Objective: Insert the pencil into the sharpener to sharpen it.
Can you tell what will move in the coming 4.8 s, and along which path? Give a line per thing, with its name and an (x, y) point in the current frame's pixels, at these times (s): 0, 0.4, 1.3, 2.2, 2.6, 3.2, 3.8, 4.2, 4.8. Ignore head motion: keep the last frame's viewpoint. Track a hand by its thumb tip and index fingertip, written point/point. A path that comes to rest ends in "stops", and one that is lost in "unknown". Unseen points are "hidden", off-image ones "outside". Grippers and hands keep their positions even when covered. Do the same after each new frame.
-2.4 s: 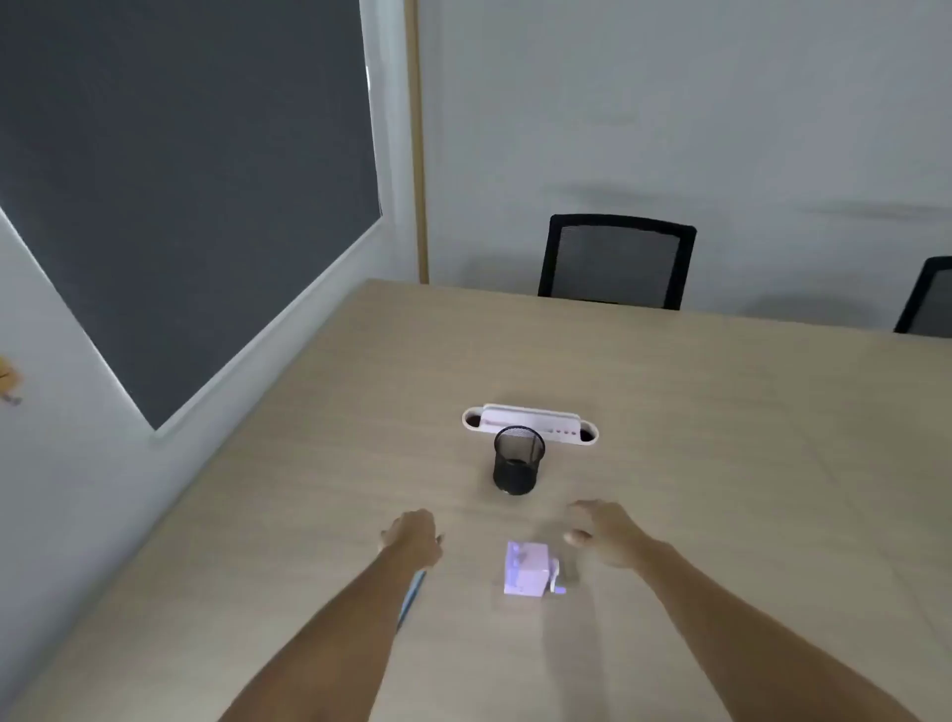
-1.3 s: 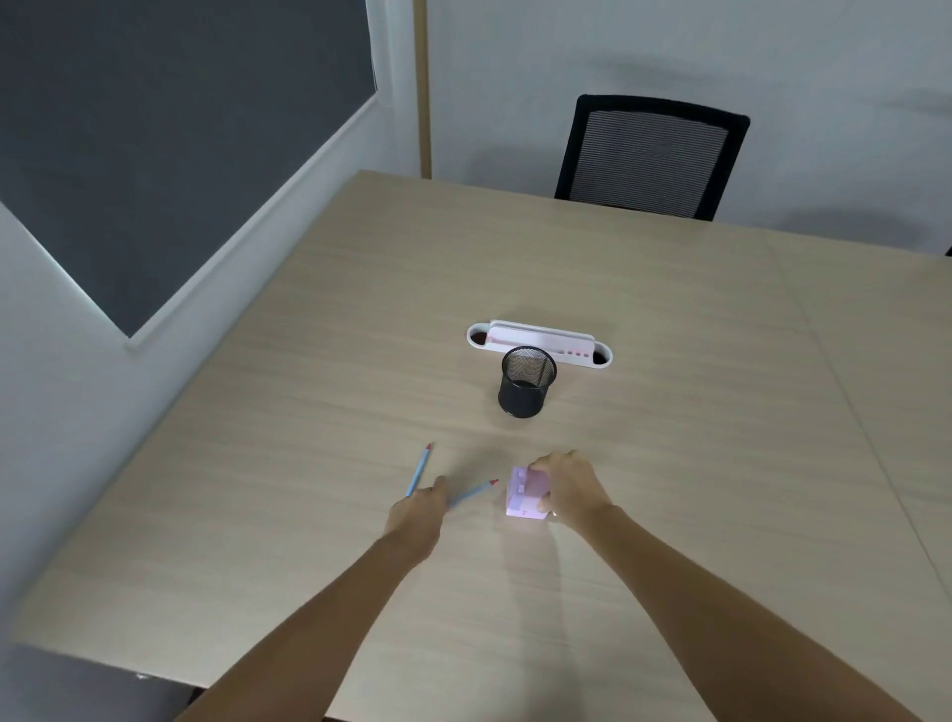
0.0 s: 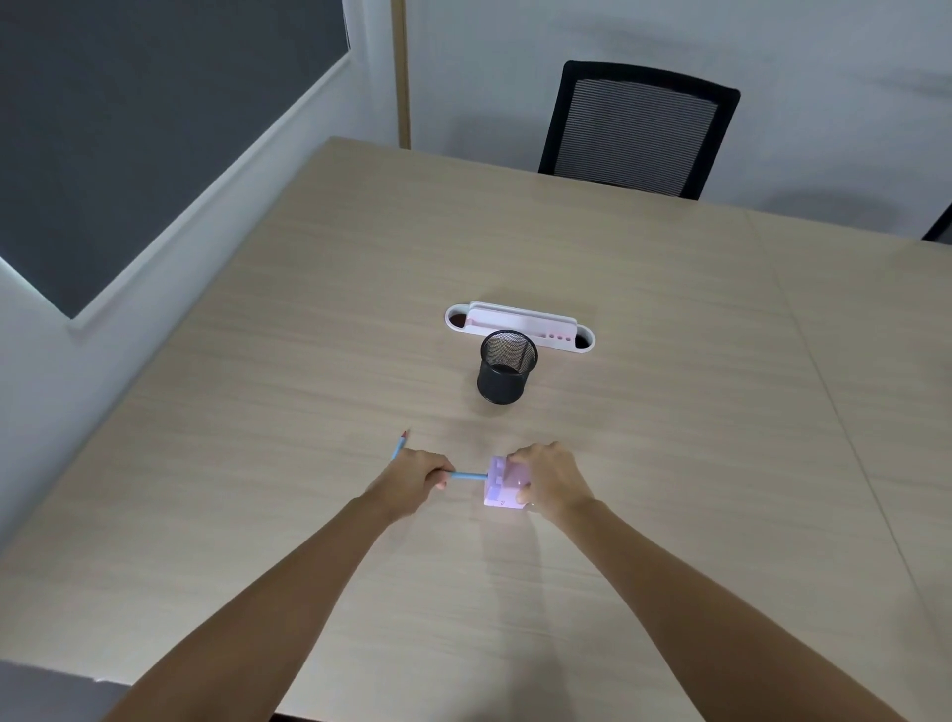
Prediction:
left hand: (438, 469)/(447, 481) (453, 471)/(462, 484) (510, 540)/(510, 491) (506, 516)/(513, 485) (513, 491)/(515, 487) (507, 520)/(516, 487) stops
right hand: (525, 490)/(513, 468) (527, 491)/(513, 472) (546, 511)/(539, 519) (553, 513)/(549, 516) (548, 485)/(537, 490) (546, 462)/(541, 471) (544, 458)/(541, 473) (562, 465)/(560, 500) (558, 486)/(554, 518)

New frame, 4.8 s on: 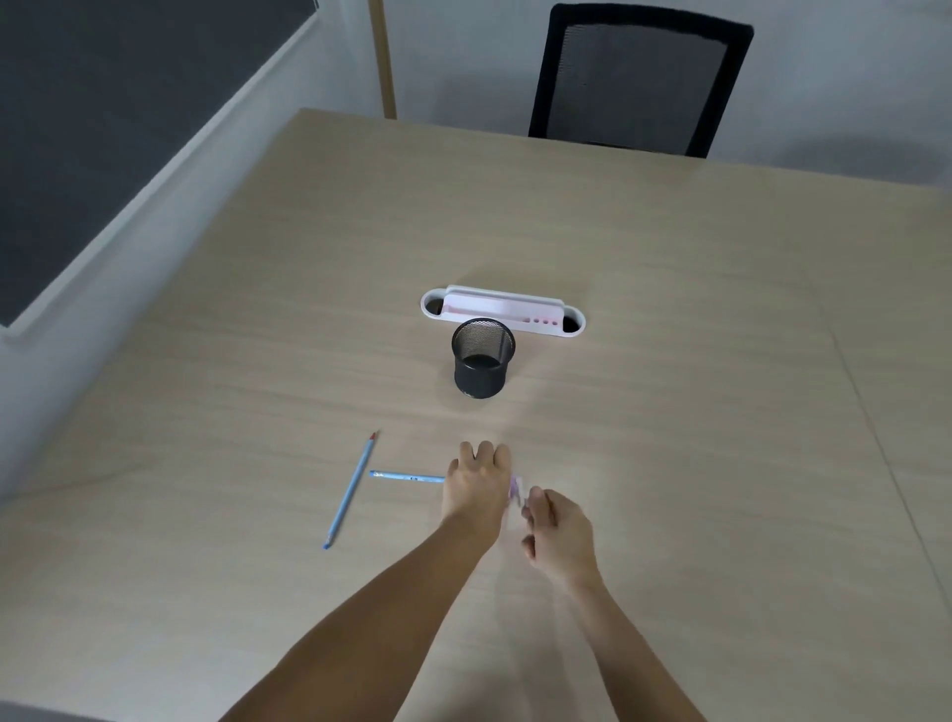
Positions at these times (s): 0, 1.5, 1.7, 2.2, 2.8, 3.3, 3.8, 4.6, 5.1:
left hand: (487, 526)/(492, 491) (473, 555)/(484, 507) (482, 548)/(486, 507) (480, 547)/(485, 507) (479, 543)/(487, 504) (475, 551)/(488, 508) (482, 551)/(490, 507) (476, 553)/(485, 506) (484, 547)/(488, 503)
right hand: (534, 493)/(529, 529) (530, 527)/(531, 563) (532, 473)/(534, 504) (534, 507)/(526, 550) (533, 503)/(528, 546) (530, 532)/(526, 561) (525, 471)/(521, 492) (529, 511)/(523, 531) (523, 462)/(527, 485)

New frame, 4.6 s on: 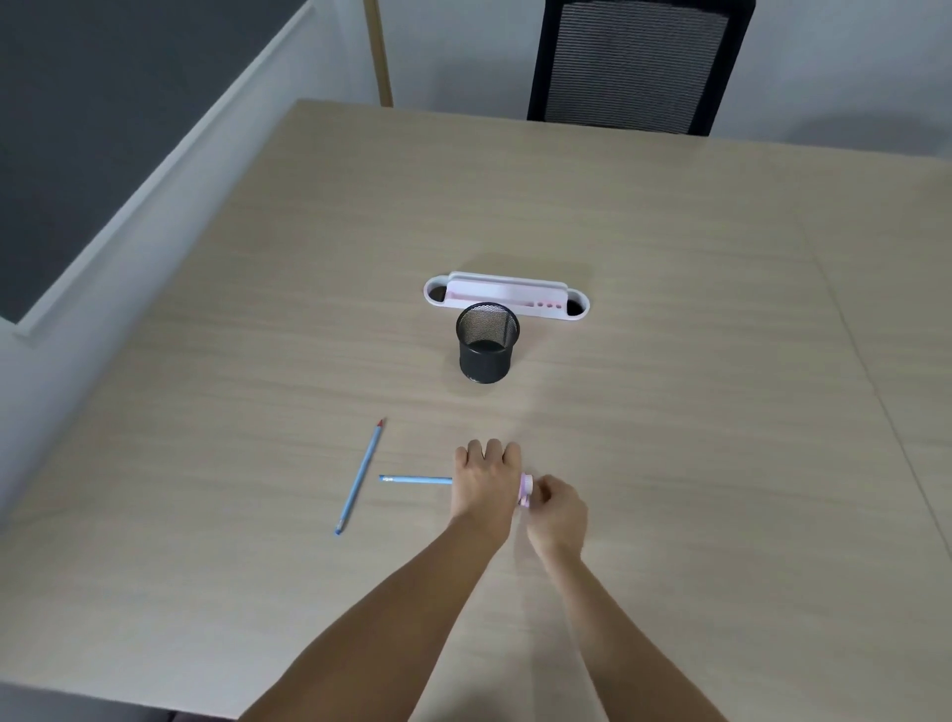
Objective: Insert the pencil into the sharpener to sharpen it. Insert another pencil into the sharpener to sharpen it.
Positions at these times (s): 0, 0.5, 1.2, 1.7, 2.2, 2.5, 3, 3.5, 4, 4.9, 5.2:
light blue pencil: (427, 479) (427, 479) (427, 479) (427, 479) (427, 479) (427, 479) (427, 479) (427, 479) (426, 486) (379, 468) (380, 470)
left hand: (486, 534)/(494, 488) (494, 528)/(497, 485) (493, 522)/(497, 487) (500, 518)/(498, 484) (485, 532)/(496, 486) (491, 532)/(495, 484) (484, 537)/(496, 490) (495, 507)/(497, 404) (462, 477)/(454, 494) (385, 471)/(387, 466) (392, 465)/(376, 454)
right hand: (538, 492)/(532, 511) (530, 444)/(535, 465) (532, 443)/(532, 461) (546, 452)/(546, 490) (541, 510)/(536, 536) (539, 446)/(543, 480) (540, 494)/(541, 509) (517, 517)/(521, 455) (505, 500)/(501, 470) (503, 495)/(499, 455) (500, 496)/(499, 455)

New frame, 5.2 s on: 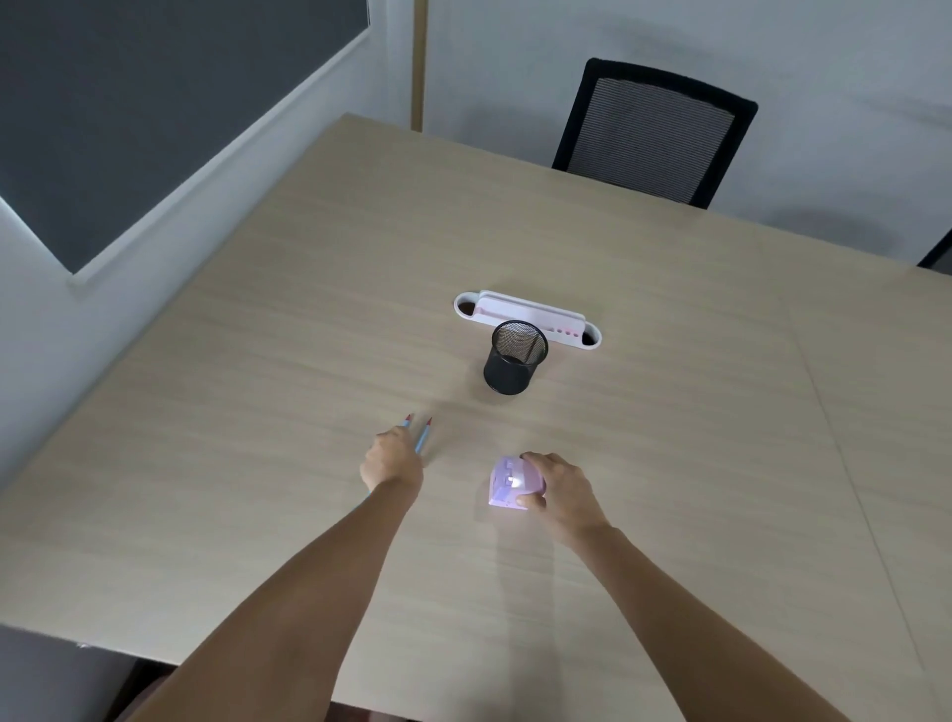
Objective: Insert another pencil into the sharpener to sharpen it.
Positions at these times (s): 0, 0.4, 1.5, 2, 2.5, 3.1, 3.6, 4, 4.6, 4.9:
light blue pencil: (388, 460) (368, 456) (445, 476) (457, 469) stops
left hand: (417, 458)/(402, 446) (373, 447)/(366, 437) (463, 476)/(468, 476) (477, 475)/(475, 491) (517, 510)/(528, 443) (518, 491)/(521, 457) (512, 504)/(524, 464) stops
right hand: (523, 495)/(522, 458) (522, 496)/(521, 459) (524, 497)/(522, 459) (524, 498)/(519, 465) (555, 530)/(547, 496) (554, 516)/(558, 524) (556, 456)/(549, 463) (567, 494)/(570, 521) (561, 497)/(568, 532) (558, 453)/(559, 474)

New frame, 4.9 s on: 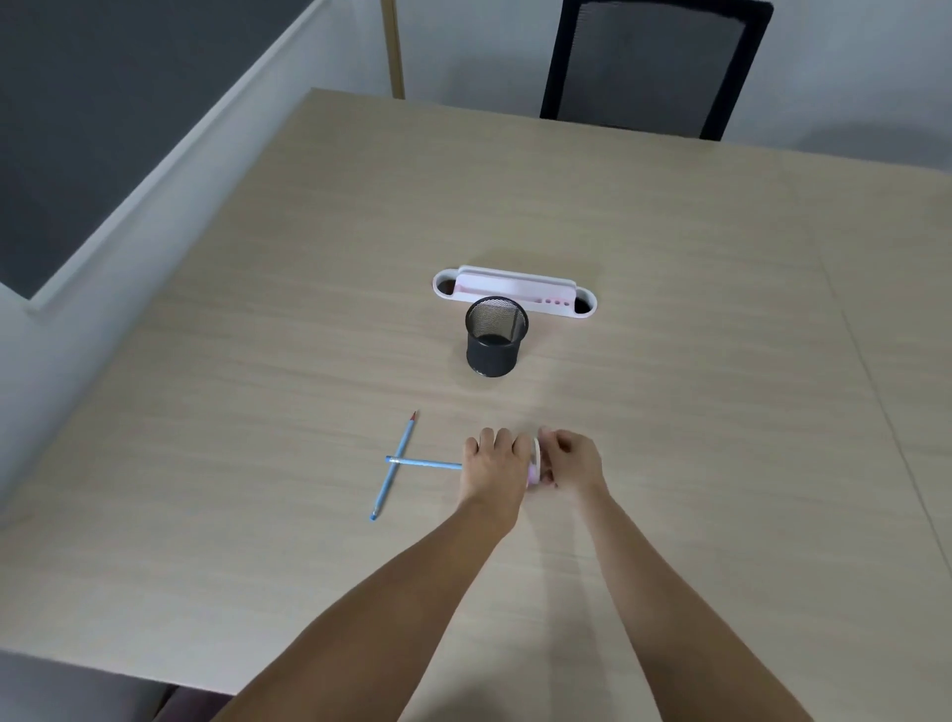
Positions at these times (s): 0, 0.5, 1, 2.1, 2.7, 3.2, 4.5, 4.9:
left hand: (498, 489)/(510, 453) (502, 485)/(509, 449) (495, 494)/(508, 454) (499, 485)/(509, 446) (500, 501)/(510, 453) (505, 510)/(513, 460) (504, 528)/(512, 471) (513, 487)/(515, 451)
right hand: (544, 438)/(545, 462) (554, 458)/(552, 497) (546, 494)/(548, 508) (549, 486)/(560, 517) (546, 487)/(544, 501) (543, 439)/(540, 448) (536, 449)/(538, 463) (557, 446)/(544, 486)

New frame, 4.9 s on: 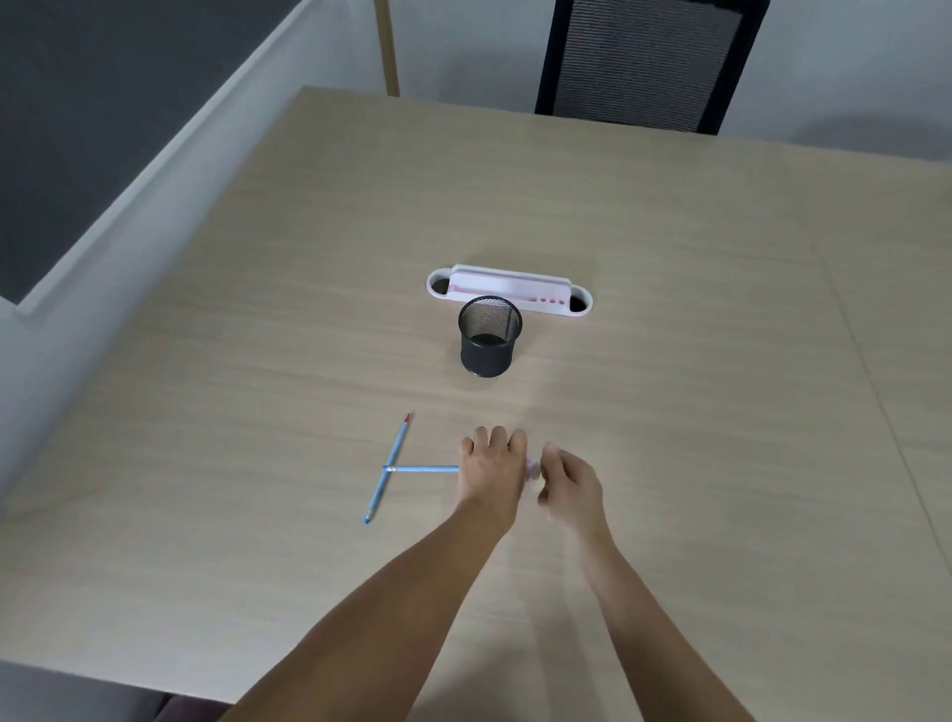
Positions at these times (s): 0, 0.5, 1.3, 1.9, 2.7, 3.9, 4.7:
left hand: (509, 488)/(510, 452) (497, 506)/(509, 460) (502, 485)/(510, 449) (504, 499)/(509, 457) (502, 482)/(513, 446) (501, 481)/(511, 446) (514, 505)/(512, 435)
right hand: (552, 447)/(539, 488) (543, 485)/(547, 523) (551, 469)/(552, 508) (548, 477)/(546, 515) (549, 433)/(549, 462) (553, 470)/(548, 504) (552, 485)/(547, 484)

